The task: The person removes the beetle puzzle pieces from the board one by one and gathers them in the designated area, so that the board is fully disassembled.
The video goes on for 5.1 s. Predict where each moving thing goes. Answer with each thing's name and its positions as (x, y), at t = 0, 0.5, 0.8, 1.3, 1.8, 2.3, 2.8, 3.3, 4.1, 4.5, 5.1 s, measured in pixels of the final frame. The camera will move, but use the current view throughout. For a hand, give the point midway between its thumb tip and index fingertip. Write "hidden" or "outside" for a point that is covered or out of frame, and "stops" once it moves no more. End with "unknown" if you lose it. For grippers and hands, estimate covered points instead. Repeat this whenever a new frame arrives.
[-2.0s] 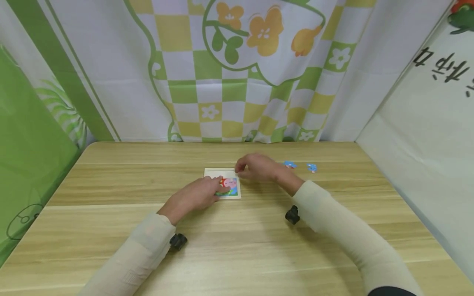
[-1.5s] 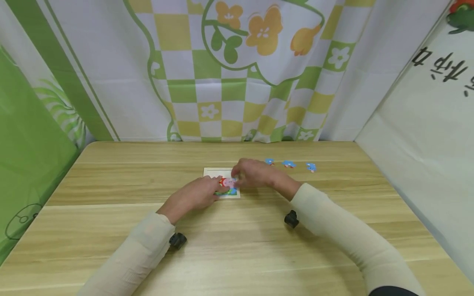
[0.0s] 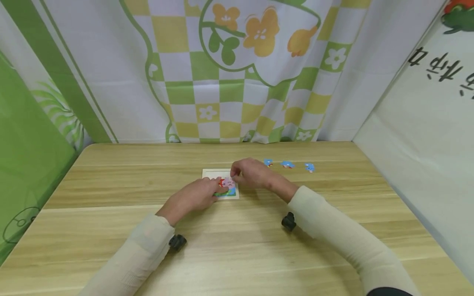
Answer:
pink puzzle piece: (230, 182) (231, 178) (244, 177) (272, 175) (294, 176) (307, 177) (312, 182) stops
left hand: (227, 193) (227, 194) (227, 193) (226, 193) (226, 193) (226, 192) (226, 193) (226, 194) (227, 195) (219, 199) (223, 199)
right hand: (236, 177) (242, 173) (253, 171) (280, 171) (301, 171) (314, 172) (317, 177) (317, 179) (285, 173) (254, 174) (227, 176)

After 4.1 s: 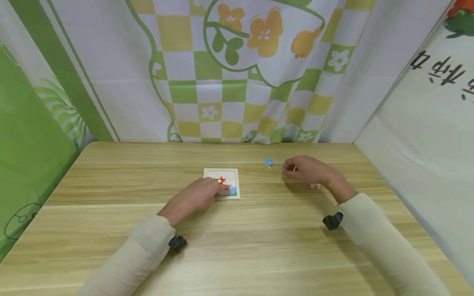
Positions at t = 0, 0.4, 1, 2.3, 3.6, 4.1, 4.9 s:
red and yellow puzzle piece: (221, 181) (221, 181) (221, 181) (222, 181) (222, 179) (232, 177) (265, 178)
right hand: (286, 174) (255, 174) (229, 176) (224, 177) (227, 171) (238, 167) (268, 169)

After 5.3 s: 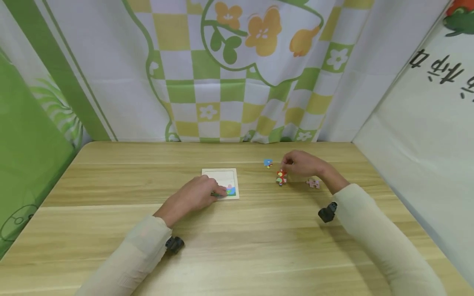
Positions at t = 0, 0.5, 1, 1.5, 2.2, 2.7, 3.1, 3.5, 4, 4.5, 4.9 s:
right hand: (285, 168) (291, 172) (293, 173) (293, 173) (274, 172) (246, 173) (230, 175) (221, 178) stops

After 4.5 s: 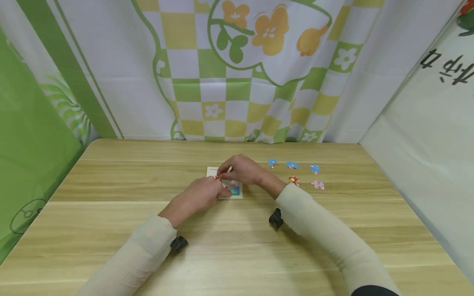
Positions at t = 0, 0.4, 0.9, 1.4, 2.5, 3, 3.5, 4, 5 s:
blue and red puzzle piece: (215, 178) (214, 178) (214, 178) (214, 178) (244, 173) (264, 176) (272, 178) (272, 177) hidden
right hand: (222, 177) (222, 176) (223, 175) (223, 175) (252, 169) (272, 171) (280, 173) (279, 171) (256, 179)

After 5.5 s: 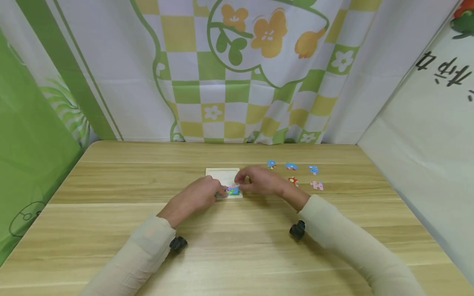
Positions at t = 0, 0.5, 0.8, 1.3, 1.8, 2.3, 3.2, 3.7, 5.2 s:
blue and green puzzle piece: (234, 191) (234, 190) (234, 190) (234, 189) (234, 190) (236, 189) (280, 194) (310, 195) (319, 200)
right hand: (241, 185) (238, 189) (238, 189) (239, 188) (238, 183) (241, 181) (284, 185) (314, 187) (318, 191)

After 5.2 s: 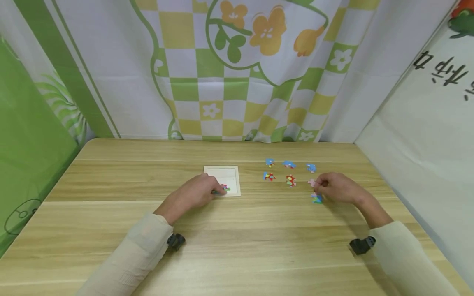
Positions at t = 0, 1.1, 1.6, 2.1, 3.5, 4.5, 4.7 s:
left hand: (224, 195) (220, 193) (216, 199) (215, 201) (208, 197) stops
right hand: (316, 189) (248, 187) (234, 189) stops

